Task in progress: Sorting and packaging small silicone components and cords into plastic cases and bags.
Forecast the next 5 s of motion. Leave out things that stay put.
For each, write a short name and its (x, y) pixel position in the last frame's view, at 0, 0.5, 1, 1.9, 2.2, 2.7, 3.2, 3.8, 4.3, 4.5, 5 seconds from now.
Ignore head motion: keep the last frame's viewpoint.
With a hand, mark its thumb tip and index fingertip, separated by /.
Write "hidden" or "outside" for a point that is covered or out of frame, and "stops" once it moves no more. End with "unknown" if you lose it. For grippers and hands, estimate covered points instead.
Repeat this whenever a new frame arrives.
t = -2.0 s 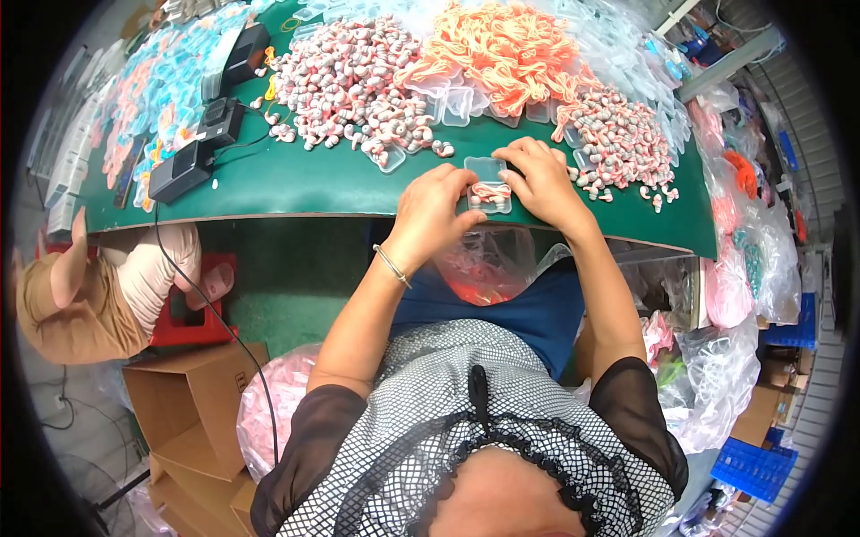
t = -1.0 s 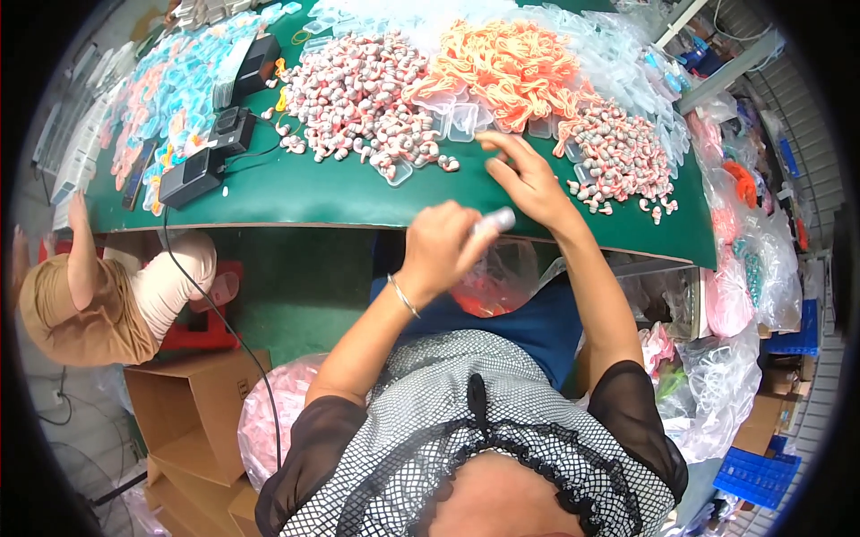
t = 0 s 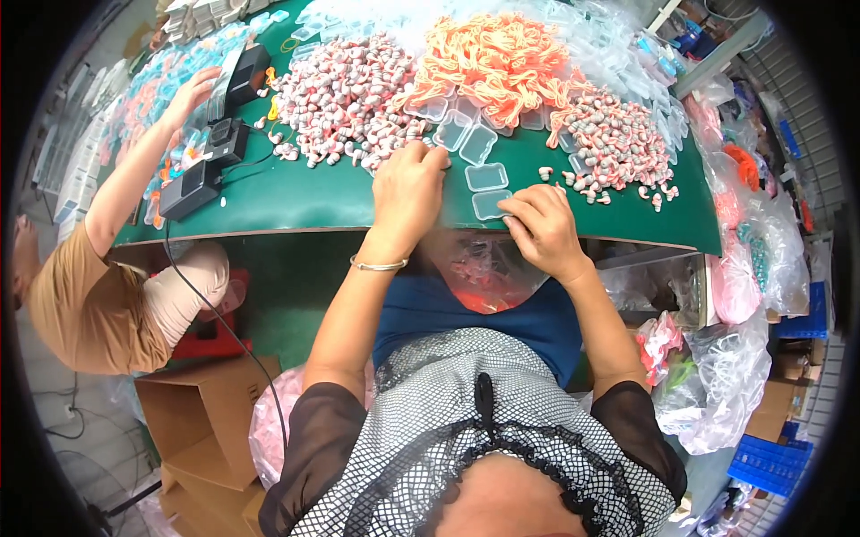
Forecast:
clear hinged plastic case: (489, 191) (488, 190) (488, 190) (492, 193) (493, 194) (491, 196) (489, 195) (491, 196) (494, 207) (497, 203) (496, 241)
coiled orange cord: hidden hidden hidden hidden (554, 139) (510, 177) (488, 203) (493, 206) (494, 206) hidden hidden
pink and gray silicone earplug: (546, 173) (544, 172) (535, 178) (500, 208) (499, 212) (498, 213) (498, 215) (500, 215) hidden hidden hidden
left hand: (442, 166)/(444, 154) (437, 168)/(437, 163) (437, 185)/(442, 178) (487, 210)/(474, 195) (486, 225)/(478, 188) (487, 227)/(480, 189) (486, 230)/(476, 193) (488, 229)/(479, 194) (489, 225)/(482, 186) (491, 219)/(486, 191) (496, 255)/(484, 236)
right hand: (511, 217)/(509, 207) (551, 175)/(552, 165) (538, 179)/(538, 172) (521, 186)/(524, 173) (558, 132)/(555, 126) (520, 184)/(523, 175) (502, 205)/(497, 198) (510, 198)/(505, 189) (507, 214)/(504, 193) (503, 219)/(501, 190) (483, 161)/(475, 144)

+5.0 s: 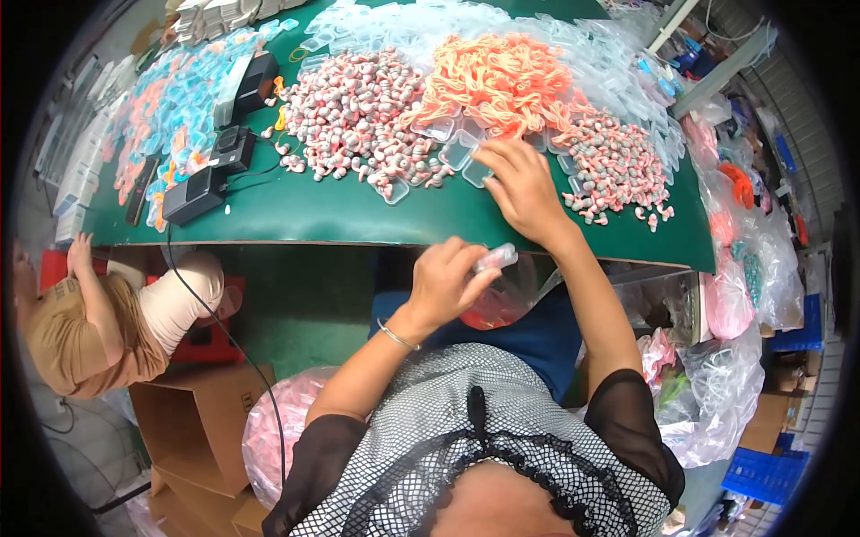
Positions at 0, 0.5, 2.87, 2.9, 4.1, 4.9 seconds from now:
clear hinged plastic case: (496, 259) (491, 249) (496, 299) (495, 298) hidden hidden
clear hinged plastic case: (468, 158) (468, 158) (475, 162) (474, 167) (491, 192) (496, 192)
pink and gray silicone earplug: hidden hidden hidden hidden (453, 209) (490, 205)
left hand: (496, 273)/(484, 254) (492, 271)/(477, 242) (492, 300)/(492, 289) (491, 302)/(490, 291) (451, 206)/(447, 205) (494, 209)/(485, 198)
right hand: (485, 181)/(478, 164) (498, 263)/(489, 228) (489, 195)/(488, 182) (485, 195)/(486, 184) (549, 216)/(553, 206) (531, 153)/(527, 140)

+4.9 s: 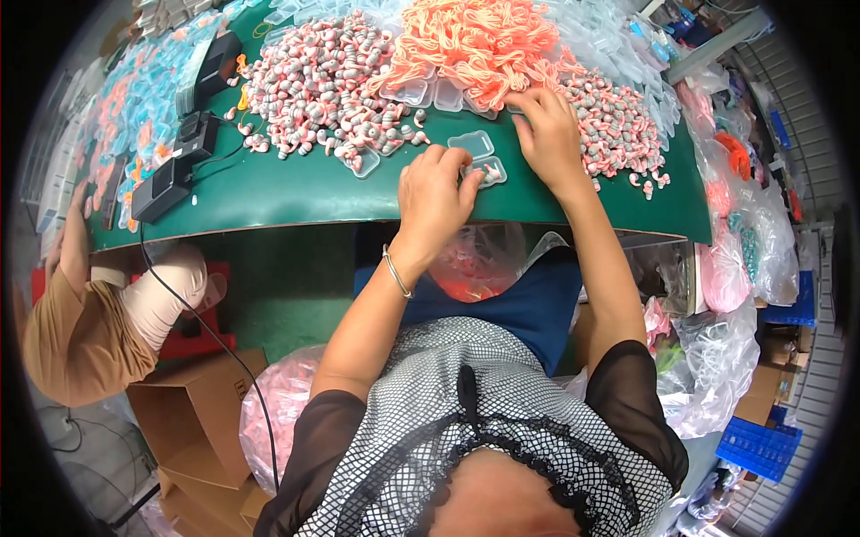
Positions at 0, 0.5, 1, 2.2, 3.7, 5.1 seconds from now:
clear hinged plastic case: (478, 158) (481, 163) (482, 166) (490, 186) hidden hidden
coiled orange cord: (503, 101) (492, 140) (477, 170) hidden hidden hidden
left hand: (476, 176)/(466, 165) (478, 191)/(468, 169) (476, 193)/(471, 166) (485, 193)/(476, 181) (442, 156)/(440, 147) (477, 203)/(472, 172)
right hand: (516, 116)/(511, 101) (504, 150)/(501, 136) (495, 172)/(492, 163) (492, 196)/(491, 176) (479, 205)/(495, 191) (509, 165)/(508, 154)

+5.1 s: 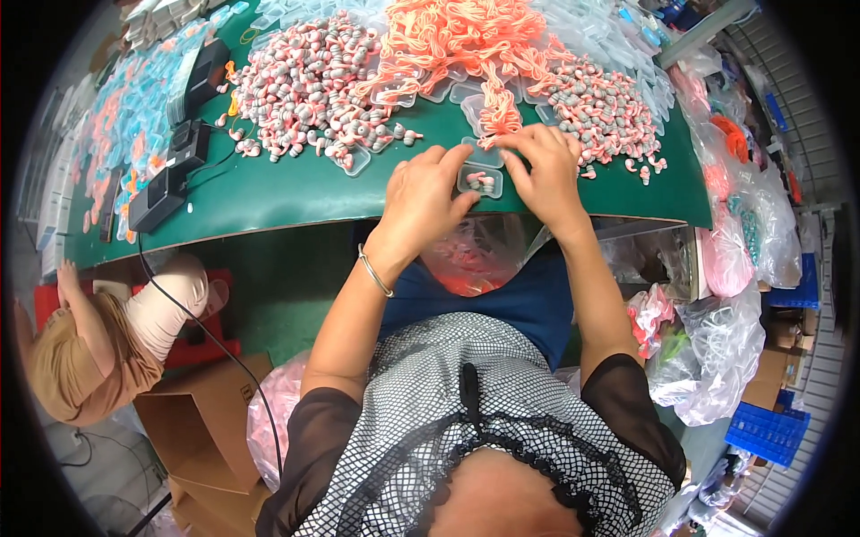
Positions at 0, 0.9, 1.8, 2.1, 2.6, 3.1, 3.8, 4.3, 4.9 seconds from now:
clear hinged plastic case: (481, 168) (468, 176) (475, 182) (476, 184) (491, 227) hidden hidden hidden hidden
clear hinged plastic case: hidden hidden hidden hidden hidden (484, 121) (486, 136) (456, 171) (447, 175)
clear hinged plastic case: hidden hidden hidden hidden hidden hidden (499, 122) (478, 132) (478, 132)
coiled orange cord: (489, 141) (464, 183) (476, 186) hidden hidden hidden hidden hidden hidden
bunch of orange cords: (499, 113) (499, 113) (499, 113) (499, 113) (497, 115) (522, 108) (533, 95) (523, 106) (520, 105)
left hand: (472, 197)/(466, 165) (467, 210)/(459, 176) (469, 210)/(459, 161) (468, 195)/(464, 169) (483, 243)/(472, 224) (495, 278)/(494, 269) (485, 158)/(476, 133) (457, 206)/(442, 184) (402, 155)/(401, 137)
right hand: (503, 157)/(501, 146) (475, 190)/(473, 176) (489, 170)/(490, 153) (483, 198)/(482, 171) (491, 132)/(491, 100) (530, 111)/(527, 94) (505, 125)/(504, 116) (526, 110)/(521, 98) (477, 174)/(465, 163)

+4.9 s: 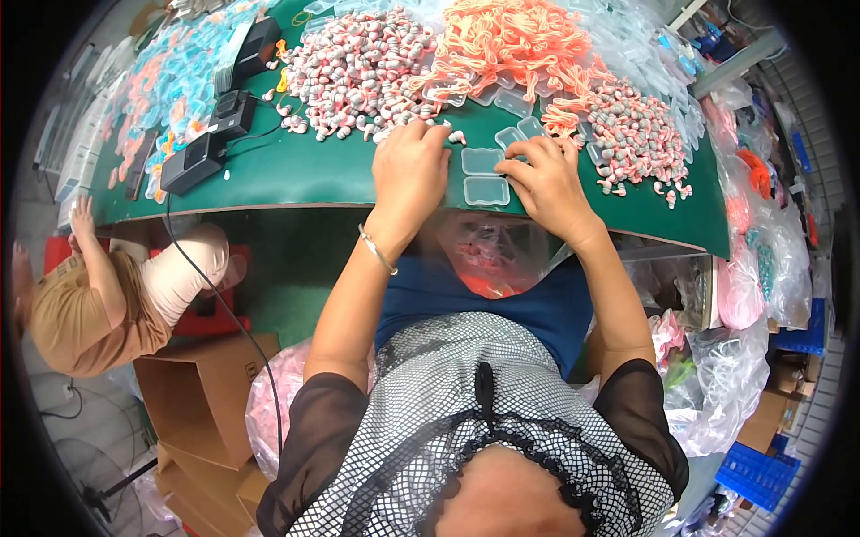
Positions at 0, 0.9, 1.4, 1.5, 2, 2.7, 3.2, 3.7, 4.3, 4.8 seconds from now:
clear hinged plastic case: (485, 176) (492, 172) (492, 172) (492, 172) (493, 172) (495, 179) (491, 178) (494, 178) (497, 191) (500, 193)
coiled orange cord: hidden hidden hidden hidden (570, 138) (568, 135) (487, 184) (496, 188) (496, 190) hidden
pink and gray silicone earplug: (457, 137) (467, 151) (477, 169) (478, 173) (487, 191) (487, 197) hidden hidden hidden hidden
pink and gray silicone earplug: (545, 175) (545, 176) (500, 184) (500, 188) (499, 188) (499, 196) hidden hidden hidden hidden
left hand: (444, 151)/(445, 133) (462, 151)/(457, 146) (486, 187)/(480, 184) (485, 190)/(480, 185) (491, 194)/(485, 166) (487, 212)/(486, 179) (488, 212)/(487, 176) (489, 211)/(486, 175) (489, 210)/(483, 159) (491, 200)/(487, 180)
right hand: (513, 178)/(503, 166) (552, 179)/(554, 166) (510, 189)/(512, 182) (511, 191)/(511, 183) (536, 173)/(524, 166) (570, 146)/(570, 133) (502, 192)/(499, 184) (510, 165)/(501, 148) (519, 187)/(516, 176) (508, 204)/(506, 184)

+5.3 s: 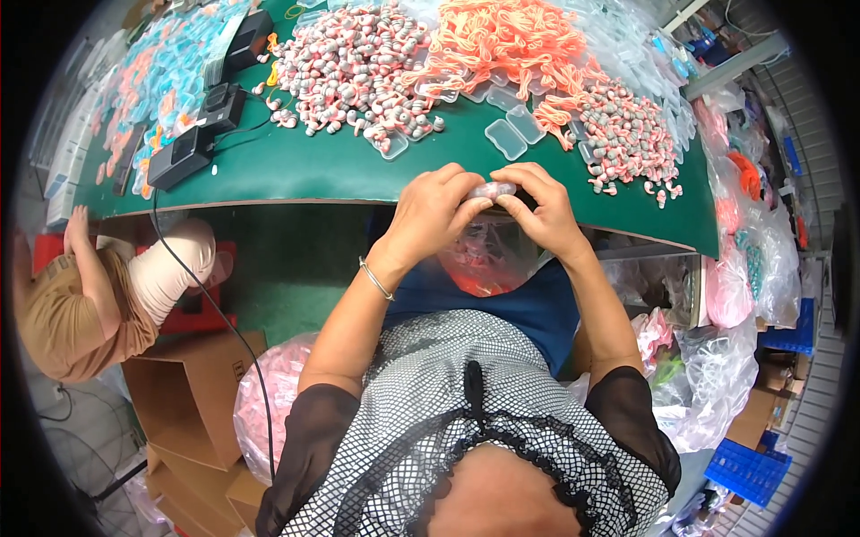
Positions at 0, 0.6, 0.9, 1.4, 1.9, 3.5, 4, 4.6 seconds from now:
clear hinged plastic case: (492, 191) (505, 255) hidden hidden hidden hidden hidden hidden
clear hinged plastic case: (516, 132) (519, 132) (505, 145) (511, 149) (510, 151) (510, 151) (510, 151) (506, 158)
pink and gray silicone earplug: hidden hidden hidden hidden hidden (464, 167) (478, 169) (493, 172)
pink and gray silicone earplug: hidden hidden hidden hidden hidden (576, 160) (508, 170) (508, 176)
left hand: (486, 203)/(478, 185) (500, 263)/(497, 251) (493, 269)/(494, 258) (444, 129)/(446, 125) (450, 148)/(450, 142) (460, 167)/(461, 156) (497, 167)/(494, 158) (496, 188)/(495, 151)
right hand: (499, 198)/(498, 177) (518, 164)/(524, 144) (505, 176)/(512, 160) (511, 178)/(517, 163) (574, 146)/(571, 133) (572, 167)/(572, 156) (508, 174)/(518, 168) (561, 129)/(563, 117)

